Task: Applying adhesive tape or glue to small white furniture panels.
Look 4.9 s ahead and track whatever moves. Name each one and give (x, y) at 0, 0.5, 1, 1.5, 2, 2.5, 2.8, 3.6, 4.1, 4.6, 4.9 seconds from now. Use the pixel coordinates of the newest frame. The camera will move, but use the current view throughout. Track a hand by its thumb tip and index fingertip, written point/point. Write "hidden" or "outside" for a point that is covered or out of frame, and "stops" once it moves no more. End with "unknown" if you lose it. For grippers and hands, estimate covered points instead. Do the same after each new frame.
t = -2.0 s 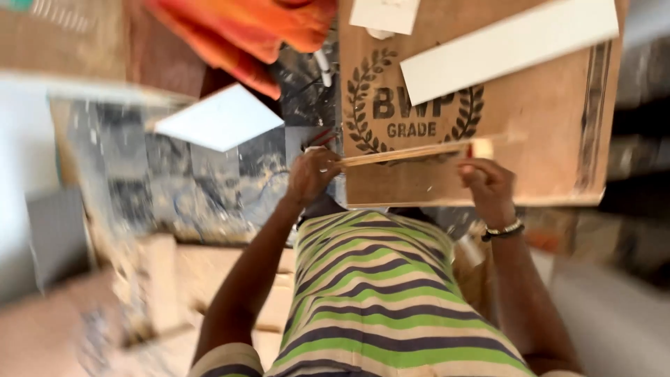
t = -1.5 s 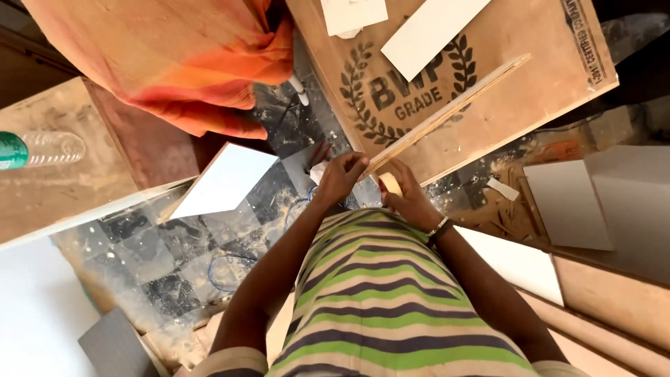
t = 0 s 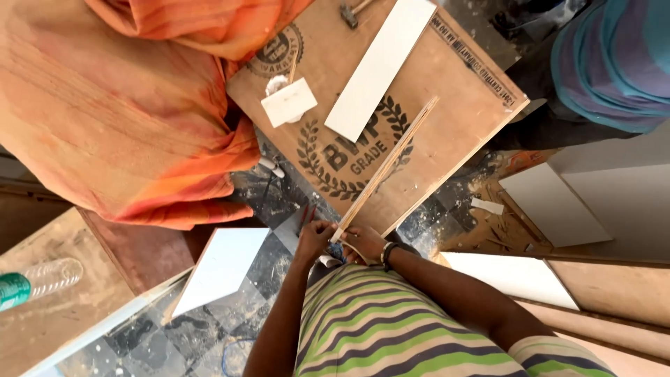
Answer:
white laminated plywood panel with taped edge: (385, 168) (386, 165) (384, 168) (380, 162) (380, 157) (384, 154) (385, 153) (384, 151) (379, 161) (372, 167) (368, 164)
roll of masking tape: (352, 252) (353, 252) (350, 252) (376, 224) (379, 215) (369, 205) (366, 203) (375, 198) (368, 209) stops
left hand: (334, 225)/(335, 230) (343, 232)/(336, 221) (341, 226)/(333, 217) (329, 216)/(320, 206) (329, 212)/(323, 202) (344, 197)/(340, 185) (365, 191)/(358, 183) (355, 165)/(351, 170) (358, 178)/(344, 169) (362, 181)/(354, 174) (359, 178)/(349, 175)
right hand: (342, 232)/(340, 240) (343, 232)/(339, 245) (341, 225)/(339, 235) (373, 200)/(364, 210) (371, 193)/(363, 200) (365, 207)/(363, 188) (364, 212)/(354, 182) (368, 178)/(362, 184) (363, 189)/(354, 200) (357, 197)/(359, 207) (357, 184)/(357, 194)

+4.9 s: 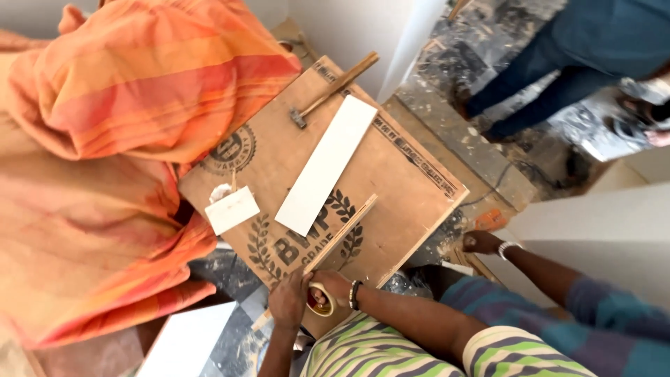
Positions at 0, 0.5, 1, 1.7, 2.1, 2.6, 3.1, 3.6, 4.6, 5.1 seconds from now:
white laminated plywood panel with taped edge: (319, 257) (321, 260) (319, 263) (321, 263) (324, 262) (326, 259) (329, 252) (326, 255) (342, 228) (373, 234)
roll of masking tape: (319, 299) (336, 289) (355, 268) (355, 270) (352, 263) (359, 268) (358, 261) (349, 272) (387, 267) (414, 264)
left hand: (310, 273)/(301, 268) (314, 277)/(304, 270) (313, 277)/(304, 268) (314, 280)/(306, 270) (336, 266)/(322, 254) (340, 241)/(337, 243) (336, 233)/(331, 237) (348, 242)/(336, 234) (338, 237)/(327, 230) (373, 241)/(367, 227)
right hand: (310, 275)/(310, 286) (322, 273)/(320, 283) (343, 248)/(345, 257) (341, 267)/(343, 263) (351, 276)/(345, 245) (352, 256)/(347, 259) (346, 242)/(346, 255) (343, 265)/(348, 269) (383, 247)/(374, 253) (411, 244)/(400, 252)

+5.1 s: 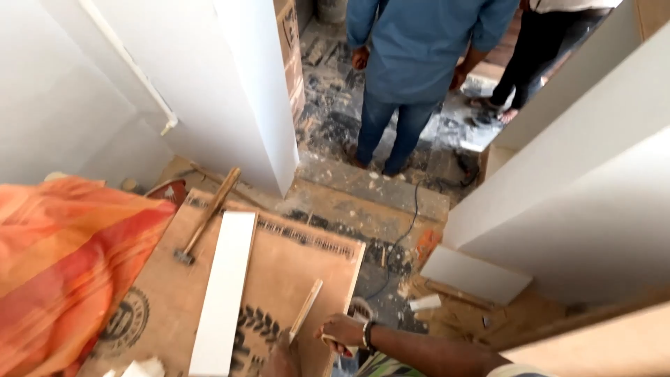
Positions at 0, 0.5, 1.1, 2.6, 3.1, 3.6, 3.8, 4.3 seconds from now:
white laminated plywood panel with taped edge: (294, 330) (304, 311) (309, 301) (289, 336) (285, 327) (292, 330) (298, 333) (300, 331)
roll of masking tape: (335, 343) (345, 303) (333, 305) (337, 280) (343, 282) (360, 273) (352, 276) hidden
left hand: (296, 338)/(286, 325) (305, 310)/(294, 302) (317, 302)/(308, 284) (319, 265)/(315, 271) (326, 262)/(322, 263) (328, 271)/(323, 266) (329, 278)/(325, 270) (334, 282)/(325, 269)
right hand: (323, 326)/(319, 338) (331, 290)/(326, 299) (327, 303)/(318, 298) (328, 268)/(331, 280) (331, 270)/(330, 280) (354, 264)/(345, 255) (349, 273)/(336, 257) (344, 274)/(329, 259)

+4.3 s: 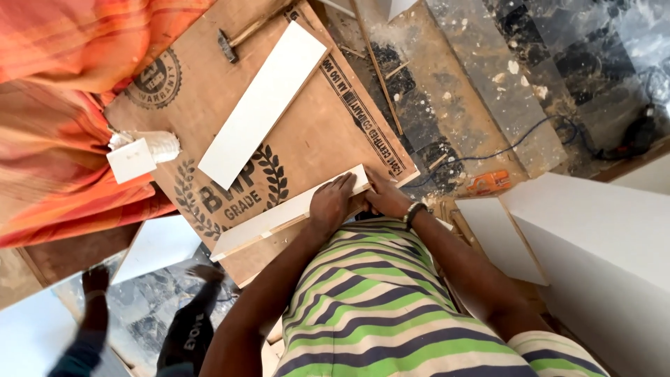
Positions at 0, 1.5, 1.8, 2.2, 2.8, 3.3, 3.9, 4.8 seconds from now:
white laminated plywood panel with taped edge: (291, 213) (274, 208) (283, 231) (214, 293) (182, 259) (133, 297) (183, 276) (227, 269)
roll of masking tape: hidden (378, 208) (358, 214) (282, 229) (243, 254) (248, 223) (306, 208) (306, 208)
left hand: (351, 193)/(352, 175) (188, 281)/(170, 262) (165, 327)/(153, 305) (124, 348)/(121, 324) (156, 272)/(115, 248) (173, 297)/(87, 267) (220, 286)/(145, 236) (232, 251)/(228, 231)
right hand: (367, 193)/(365, 164) (360, 197)/(359, 176) (347, 197)/(345, 193) (279, 255)/(269, 227) (231, 259)/(232, 245) (242, 233)/(241, 216) (282, 245)/(274, 212) (237, 305)/(238, 276)

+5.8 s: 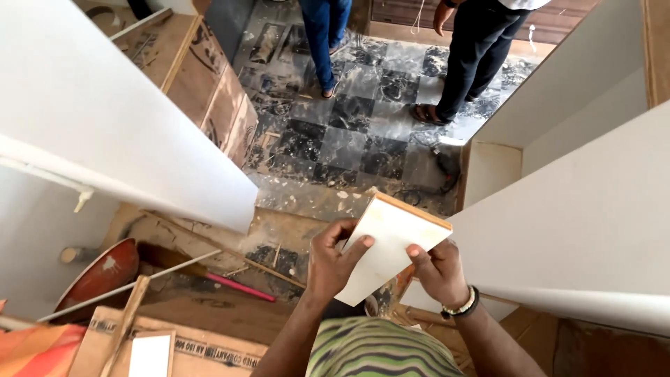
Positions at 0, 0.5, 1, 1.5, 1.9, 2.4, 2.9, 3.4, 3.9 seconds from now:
white laminated plywood panel with taped edge: (387, 246) (346, 120) (323, 14) outside outside outside outside outside outside
left hand: (370, 238)/(364, 228) (331, 107)/(337, 112) (313, 24)/(310, 24) outside outside outside outside outside outside
right hand: (411, 248)/(406, 250) (361, 113)/(358, 112) outside/(333, 3) outside outside outside outside outside outside

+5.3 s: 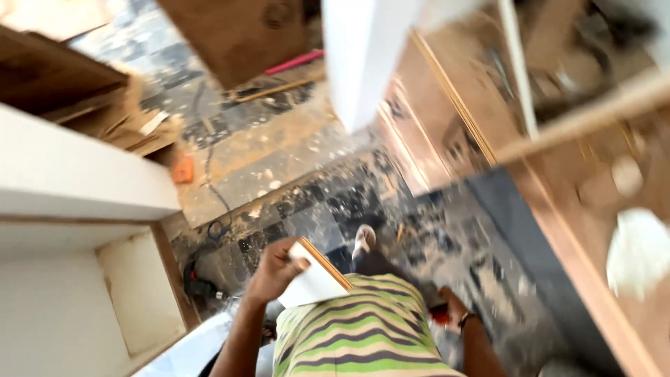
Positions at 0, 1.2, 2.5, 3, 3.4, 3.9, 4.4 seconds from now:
white laminated plywood panel with taped edge: (312, 280) outside outside outside outside outside outside
metal hand plane with red handles: (437, 306) (247, 39) outside outside outside outside outside
left hand: (306, 262)/(305, 264) outside outside outside outside outside outside
right hand: (438, 288)/(429, 301) (253, 22)/(248, 38) outside outside outside outside outside

